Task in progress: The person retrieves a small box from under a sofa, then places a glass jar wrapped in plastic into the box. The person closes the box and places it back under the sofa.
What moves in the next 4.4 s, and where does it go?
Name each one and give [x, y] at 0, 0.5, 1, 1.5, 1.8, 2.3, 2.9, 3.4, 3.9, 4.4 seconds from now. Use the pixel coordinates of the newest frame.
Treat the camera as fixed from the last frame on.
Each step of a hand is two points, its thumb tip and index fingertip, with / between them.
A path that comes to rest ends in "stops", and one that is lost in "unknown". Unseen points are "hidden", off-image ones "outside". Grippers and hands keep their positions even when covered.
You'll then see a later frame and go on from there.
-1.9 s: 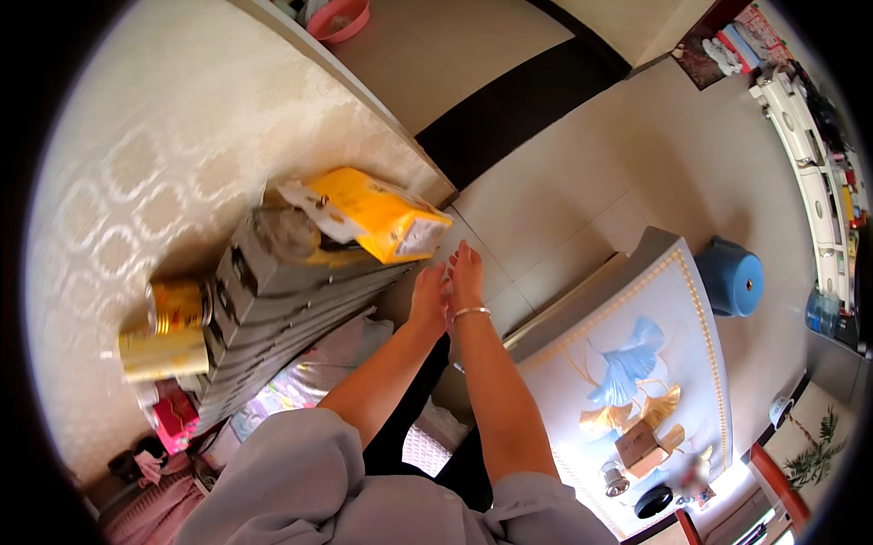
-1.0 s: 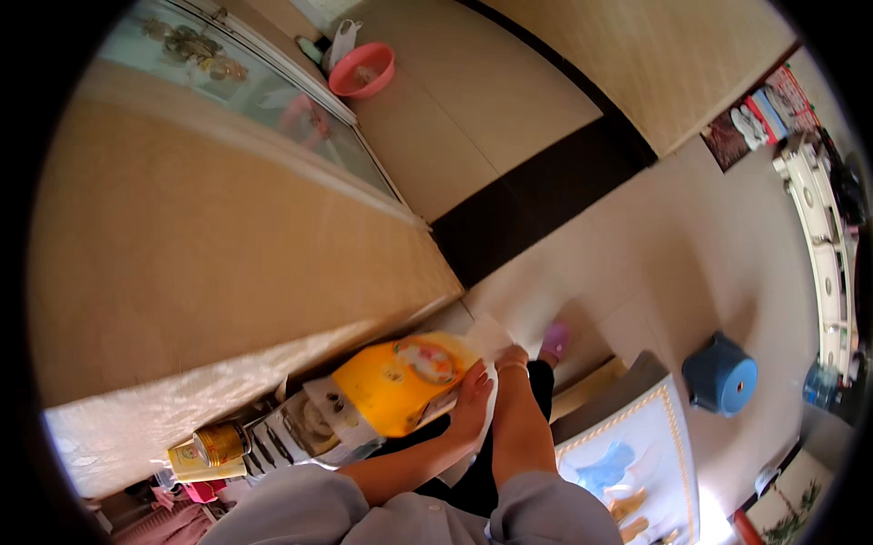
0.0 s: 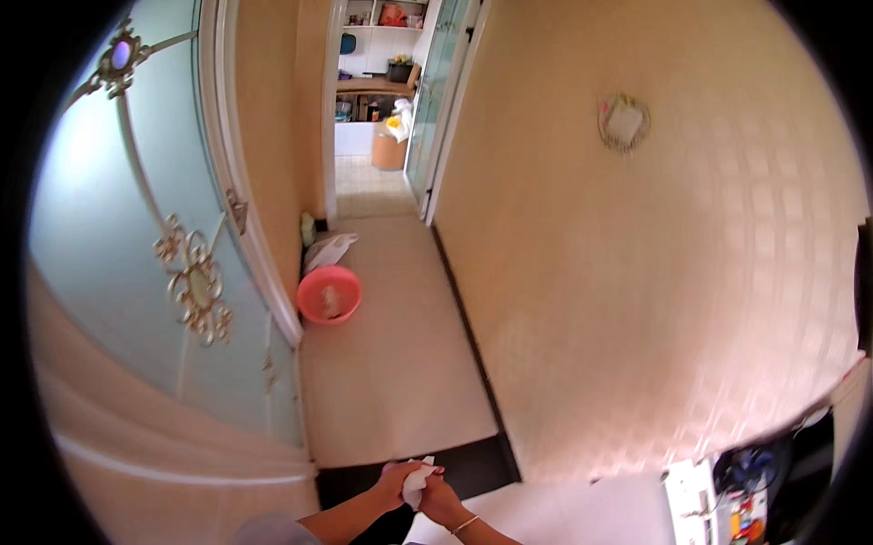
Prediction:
white paper tissue: [417, 481] [443, 287] [388, 175] [400, 113] [398, 100] [372, 90] [331, 93] [306, 126] [298, 165] [293, 175]
left hand: [419, 462]/[435, 466] [444, 263]/[460, 270] [383, 157]/[392, 163] [402, 106]/[408, 108] [395, 94]/[403, 96] [370, 88]/[373, 88] [329, 92]/[329, 93] [305, 126]/[304, 127] [327, 169]/[329, 174] [331, 174]/[332, 179]
right hand: [422, 472]/[406, 467] [437, 297]/[429, 287] [387, 179]/[380, 180] [397, 117]/[398, 118] [398, 100]/[395, 102] [371, 90]/[368, 92] [331, 93]/[329, 94] [303, 127]/[308, 127] [291, 168]/[285, 171] [286, 177]/[281, 182]

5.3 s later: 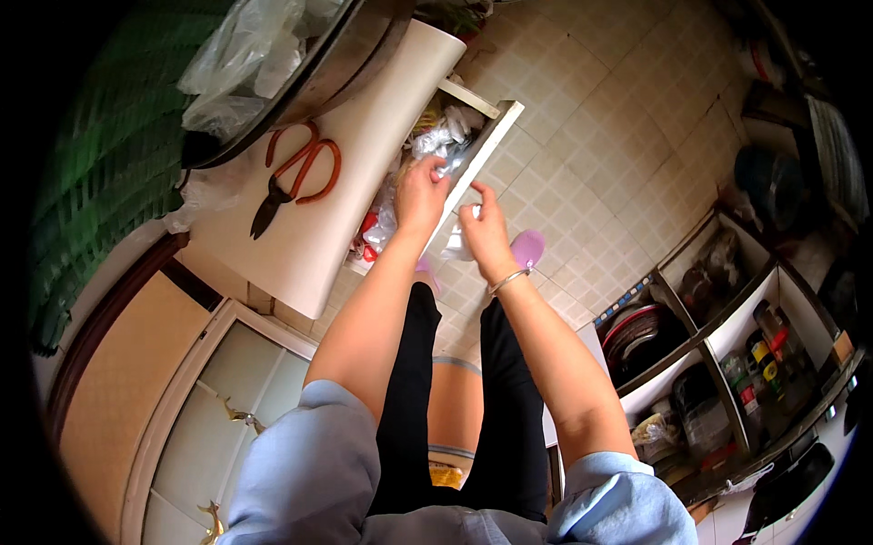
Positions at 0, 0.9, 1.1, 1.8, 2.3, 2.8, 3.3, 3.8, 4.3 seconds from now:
white paper tissue: [457, 241] [456, 240] [427, 228] [389, 466] outside [141, 519] [72, 415] hidden hidden
white cabinet drawer: [457, 188] [446, 198] [417, 182] [343, 265] hidden hidden hidden hidden hidden
clear plastic bag: [439, 166] [432, 263] [412, 250] [358, 436] outside [125, 496] [72, 424] hidden hidden
left hand: [446, 179]/[442, 166] [433, 269]/[430, 262] [412, 262]/[409, 251] [351, 430]/[347, 431] [202, 541]/[202, 538] [120, 486]/[118, 489] [81, 443]/[74, 441] unknown
right hand: [465, 210]/[472, 186] [466, 210]/[468, 179] [430, 194]/[433, 163] [360, 435]/[354, 402] outside [106, 490]/[110, 489] [55, 389]/[59, 393] unknown

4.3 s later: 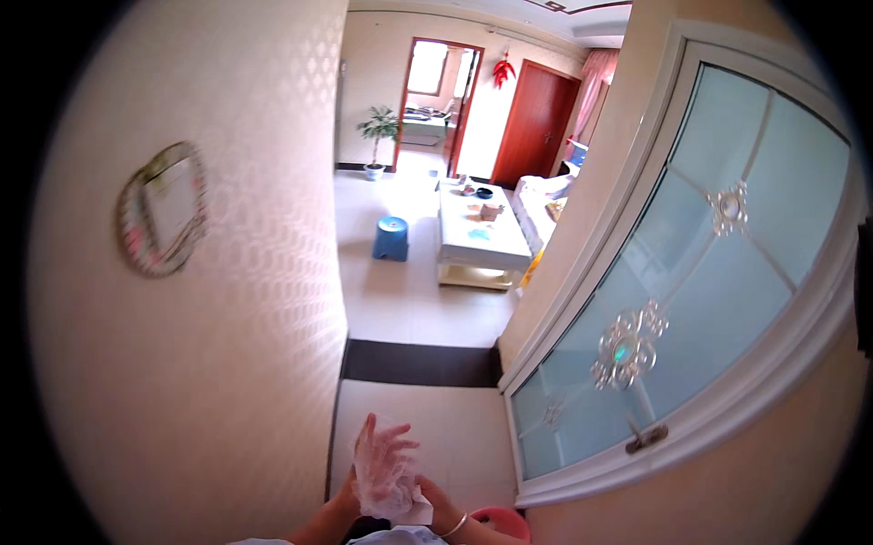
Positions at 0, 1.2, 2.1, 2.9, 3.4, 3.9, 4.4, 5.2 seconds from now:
white paper tissue: [416, 510] [478, 216] hidden [528, 191] [528, 198] [527, 218] [557, 205] [527, 218]
clear plastic bag: [385, 470] [470, 194] [517, 178] [519, 184] [518, 195] [498, 223] [490, 226] [490, 226]
left hand: [363, 445]/[395, 417] [470, 181]/[481, 189] [512, 172]/[516, 177] [511, 186]/[512, 185] [512, 201]/[512, 200] [497, 230]/[497, 232] [549, 230]/[544, 235] [532, 228]/[528, 230]
right hand: [409, 473]/[390, 474] [480, 205]/[473, 204] [519, 184]/[515, 185] [519, 188]/[517, 188] [519, 196]/[515, 197] [517, 219]/[516, 222] [554, 212]/[553, 214] [540, 218]/[537, 221]

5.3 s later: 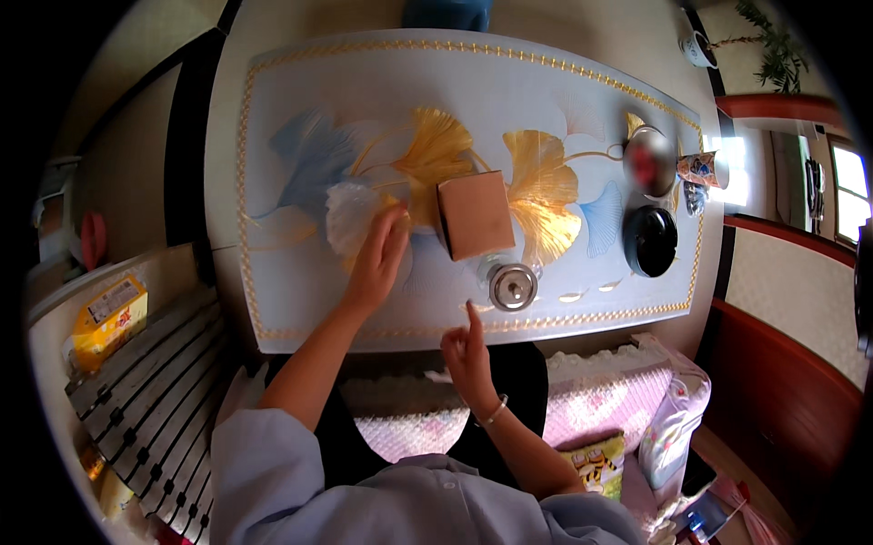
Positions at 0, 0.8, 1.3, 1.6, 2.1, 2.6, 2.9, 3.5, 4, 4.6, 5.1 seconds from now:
white paper tissue: [439, 375] hidden hidden hidden [446, 329] [445, 307] [444, 289] [450, 344] [454, 388] [477, 362] [431, 332]
small brown cardboard box: [475, 214] [386, 332] [383, 337] [379, 341] [385, 341] [392, 327] [389, 347] [374, 382] [386, 382] [406, 368] [409, 376]
left hand: [401, 240]/[402, 215] [371, 340]/[351, 305] [370, 322]/[347, 287] [372, 328]/[356, 293] [373, 328]/[356, 291] [378, 338]/[375, 304] [372, 346]/[366, 314] [362, 352]/[351, 327] [345, 350]/[355, 332] [360, 346]/[378, 336] [367, 342]/[373, 354]
right hand: [446, 346]/[467, 308] [425, 344]/[429, 317] [422, 327]/[414, 310] [400, 341]/[398, 305] [411, 303]/[429, 282] [418, 232]/[431, 226] [408, 255]/[426, 226] [396, 365]/[379, 358] [467, 367]/[455, 367] [470, 360]/[449, 355] [453, 360]/[445, 359]

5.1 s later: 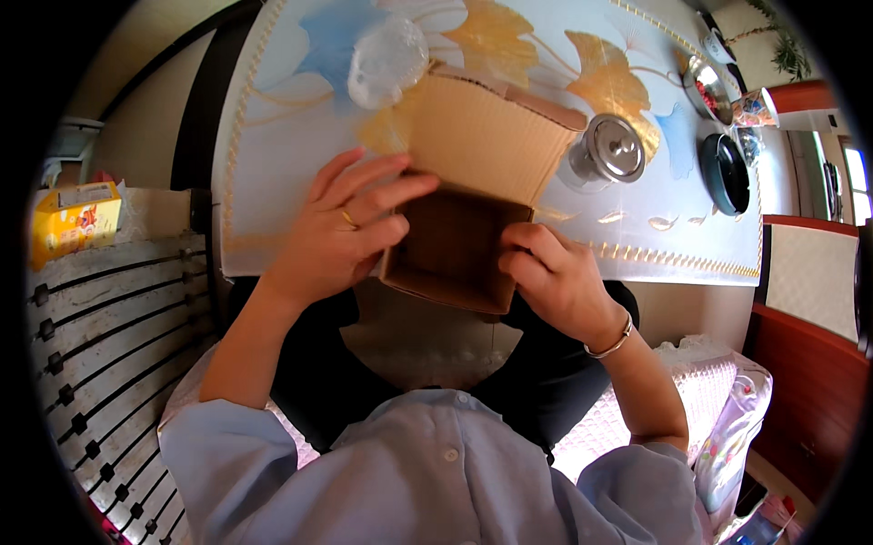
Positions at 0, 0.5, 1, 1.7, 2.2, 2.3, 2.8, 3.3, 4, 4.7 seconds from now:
white paper tissue: [494, 199] [412, 123] [320, 138] [416, 243] hidden hidden hidden [575, 274] [579, 279] [647, 221]
small brown cardboard box: [456, 243] [289, 69] [225, 134] [231, 218] [430, 196] [433, 182] [452, 188] [447, 177] stops
glass jar with metal lid: [608, 150] [608, 150] [608, 150] [608, 150] [608, 150] [608, 150] [608, 150] [608, 150] [608, 150] [639, 190]
left hand: [379, 223]/[386, 234] [220, 73]/[247, 56] [167, 107]/[199, 78] [150, 138]/[159, 130] [352, 201]/[357, 204] [360, 188]/[365, 188] [377, 181]/[400, 169] [503, 300]/[521, 264] [570, 280]/[567, 234] [614, 212]/[596, 152]
right hand: [523, 270]/[512, 262] [365, 39]/[352, 53] [275, 71]/[261, 82] [367, 119]/[320, 112] [516, 200]/[507, 188] [510, 189]/[500, 176] [534, 192]/[513, 165] [636, 229]/[609, 201] [614, 266]/[616, 245] [649, 241]/[648, 221]

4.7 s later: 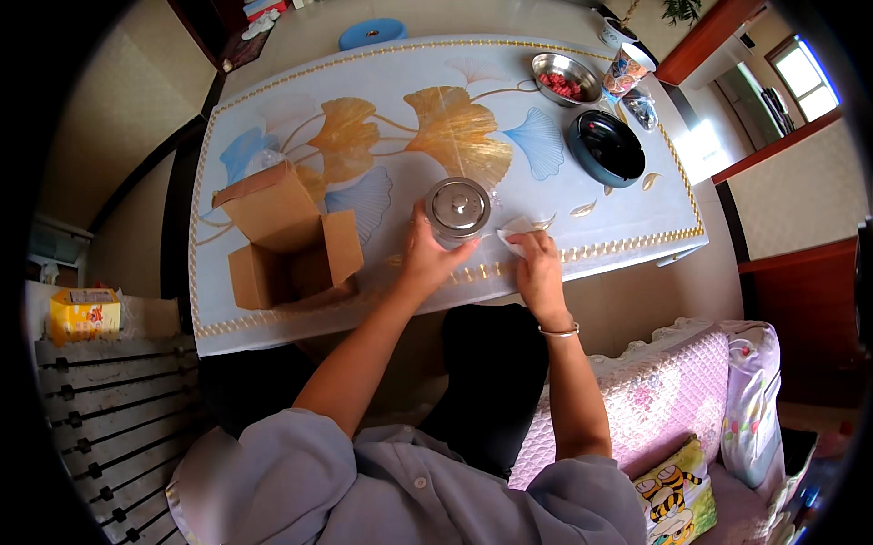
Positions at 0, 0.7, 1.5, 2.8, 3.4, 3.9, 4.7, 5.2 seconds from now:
white paper tissue: [520, 233] [482, 217] [492, 173] [451, 194] [419, 207] [441, 224] [449, 188] [490, 223]
glass jar with metal lid: [457, 211] [461, 218] [454, 212] [439, 216] [442, 224] [443, 218] [450, 226] [437, 231]
left hand: [474, 239]/[438, 194] [483, 247]/[451, 199] [471, 242]/[444, 188] [441, 224]/[433, 258] [441, 224]/[434, 249] [441, 228]/[441, 250] [447, 234]/[445, 251] [417, 222]/[426, 253]
right hand: [531, 251]/[519, 233] [487, 227]/[477, 201] [503, 173]/[493, 165] [471, 222]/[456, 193] [452, 201]/[422, 200] [463, 250]/[448, 227] [482, 203]/[452, 190] [503, 242]/[504, 209]

